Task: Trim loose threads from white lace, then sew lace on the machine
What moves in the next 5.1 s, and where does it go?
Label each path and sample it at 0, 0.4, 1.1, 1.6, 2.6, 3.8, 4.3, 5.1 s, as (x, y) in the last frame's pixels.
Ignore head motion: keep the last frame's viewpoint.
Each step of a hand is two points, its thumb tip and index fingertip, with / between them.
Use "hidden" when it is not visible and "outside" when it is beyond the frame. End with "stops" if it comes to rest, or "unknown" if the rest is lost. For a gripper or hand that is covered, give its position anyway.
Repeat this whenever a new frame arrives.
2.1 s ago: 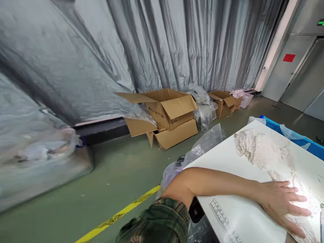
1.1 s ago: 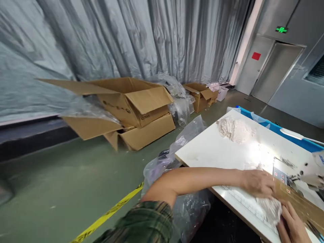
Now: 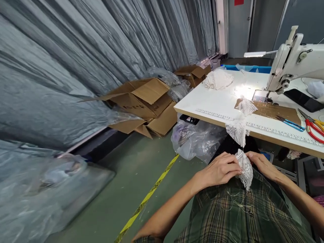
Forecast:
blue thread snips: (292, 124) (292, 124) (281, 118) (242, 154) (255, 151) (242, 155) (238, 151) (247, 157)
white lace piece: (245, 169) (239, 163) (236, 159) (229, 160) (231, 162) hidden hidden hidden
white lace piece: (238, 130) (235, 130) (233, 128) (233, 128) (235, 130) (230, 158) (229, 161) (228, 162)
left hand: (241, 173)/(241, 171) (242, 154)/(243, 151) (242, 152)/(242, 155) (235, 151)/(236, 156) (232, 150)/(233, 149) (236, 154)/(237, 155) (234, 152)/(236, 156) (237, 143)/(235, 137)
right hand: (246, 154)/(243, 161) (240, 158)/(240, 165) (280, 114)/(285, 124) (242, 149)/(245, 163) (244, 147)/(247, 148) (243, 153)/(244, 166) (236, 147)/(241, 159) (238, 155)/(242, 158)

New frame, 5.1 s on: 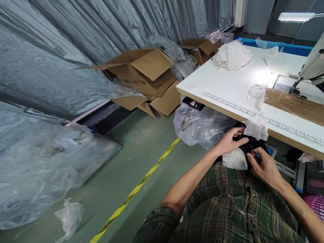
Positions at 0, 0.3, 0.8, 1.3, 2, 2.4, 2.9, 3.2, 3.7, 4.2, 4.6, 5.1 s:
blue thread snips: (257, 157) (266, 150) (257, 176) (247, 155) (253, 153) (266, 151) (253, 151) (260, 148) (262, 150) (272, 144) (266, 153) (296, 172)
white lace piece: (256, 127) (260, 138) (238, 171) (236, 165) (234, 162) (236, 159) (232, 149) (235, 151) (244, 158) (242, 158) (239, 157) (237, 156)
white lace piece: (256, 97) (257, 104) (246, 130) (249, 128) stops
left hand: (248, 140)/(245, 131) (253, 156)/(249, 160) (246, 156)/(253, 154) (247, 157)/(244, 157) (247, 156)/(243, 157) (241, 147)/(239, 148) (232, 132)/(234, 135) (232, 134)/(233, 138) (245, 159)/(244, 143) (242, 149)/(238, 151) (241, 148)/(235, 152) (240, 144)/(235, 147)
right hand: (248, 154)/(251, 158) (252, 147)/(258, 147) (246, 174)/(243, 178) (248, 151)/(249, 164) (251, 148)/(251, 155) (256, 145)/(253, 148) (258, 150)/(243, 154) (248, 146)/(243, 144) (250, 146)/(248, 153) (262, 143)/(261, 153) (257, 150)/(255, 157) (279, 166)/(278, 170)

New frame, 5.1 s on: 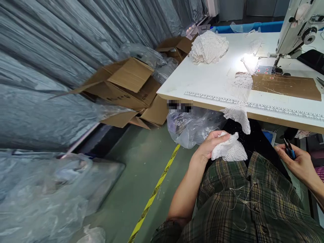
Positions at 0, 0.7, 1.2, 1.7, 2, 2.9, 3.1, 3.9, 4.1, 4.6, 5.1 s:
blue thread snips: (290, 150) (259, 144) (259, 138) (255, 142) (262, 146) (254, 139) (252, 142) (254, 141) (251, 144) (251, 150) (255, 143)
white lace piece: (227, 148) (231, 151) (229, 153) (228, 153) (231, 153) (230, 152) (228, 151) (233, 153) (237, 155) (235, 157) (233, 156)
left hand: (230, 135)/(228, 139) (233, 142)/(231, 145) (233, 144)/(232, 147) (230, 145)/(230, 147) (235, 144)/(234, 146) (235, 138)/(233, 142) (232, 138)/(230, 141) (232, 145)/(231, 145) (241, 156)/(242, 146) (239, 152)/(235, 155) (240, 148)/(236, 150)
right hand: (274, 148)/(275, 151) (248, 148)/(248, 151) (251, 138)/(247, 143) (242, 144)/(244, 147) (247, 145)/(246, 149) (241, 141)/(237, 140) (240, 146)/(243, 150) (240, 146)/(246, 150) (240, 148)/(247, 153) (243, 152)/(246, 157) (244, 146)/(248, 151)

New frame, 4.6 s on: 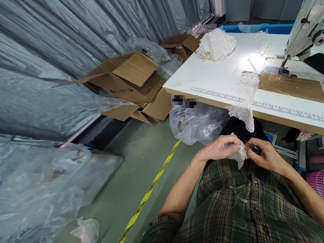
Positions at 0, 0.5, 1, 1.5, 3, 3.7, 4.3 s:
blue thread snips: (255, 148) (260, 141) (255, 142) (256, 142) (260, 143) (263, 141) (266, 143)
white lace piece: (239, 153) (237, 152) (237, 152) (237, 151) (236, 151) (240, 146) (239, 146)
left hand: (243, 148)/(238, 152) (244, 145)/(239, 147) (243, 143)/(242, 145) (244, 144)/(243, 142) (243, 147)/(239, 144) (237, 144)/(231, 145) (239, 143)/(232, 144)
right hand: (247, 149)/(249, 154) (249, 143)/(252, 149) (243, 144)/(240, 144) (244, 142)/(245, 147) (247, 145)/(248, 142) (254, 140)/(256, 148) (251, 146)/(253, 145)

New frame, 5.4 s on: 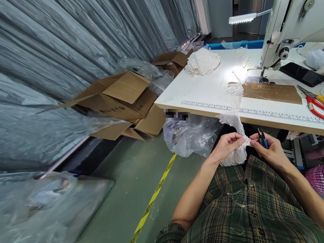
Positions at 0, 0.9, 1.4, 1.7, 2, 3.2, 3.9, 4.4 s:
white lace piece: (237, 151) (246, 149) (249, 142) (250, 142) (249, 142) (246, 146) (244, 149) (244, 151)
left hand: (248, 139)/(245, 142) (248, 147)/(247, 145) (241, 143)/(244, 145) (241, 142)/(244, 143) (241, 141)/(243, 143) (251, 143)/(250, 142) (249, 141)/(247, 136) (249, 139)/(247, 142)

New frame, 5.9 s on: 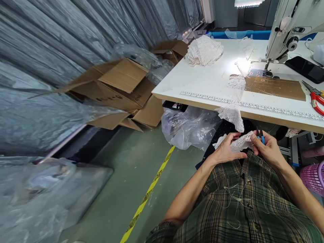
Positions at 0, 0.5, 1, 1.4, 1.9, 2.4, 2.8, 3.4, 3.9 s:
blue thread snips: (260, 136) (260, 139) (244, 150) (250, 127) (243, 167) (237, 134) (236, 135) (248, 136) (245, 141)
white lace piece: (242, 142) (234, 138) (223, 145) (217, 145) (217, 145) hidden hidden hidden hidden
white lace piece: (232, 116) (232, 116) (232, 116) (231, 117) (230, 161) (228, 145) (227, 144) (226, 148) (222, 148)
white lace piece: (236, 88) (236, 88) (236, 88) (236, 88) (226, 111) (227, 107) (227, 107) (227, 107) (225, 119)
white lace piece: (243, 66) (243, 66) (243, 66) (243, 66) (239, 83) (240, 82) (240, 82) (240, 82) (237, 88)
left hand: (247, 155)/(240, 135) (234, 141)/(233, 134) (225, 141)/(224, 137) (226, 132)/(224, 126) (233, 140)/(244, 136) (235, 135)/(235, 138) (235, 134)/(235, 139) (229, 138)/(229, 132) (221, 126)/(230, 122)
right hand: (248, 135)/(250, 136) (246, 140)/(248, 130) (236, 149)/(237, 149) (235, 128)/(239, 132) (232, 174)/(240, 178) (237, 131)/(242, 144) (235, 131)/(241, 143) (236, 134)/(240, 133) (232, 140)/(237, 147)

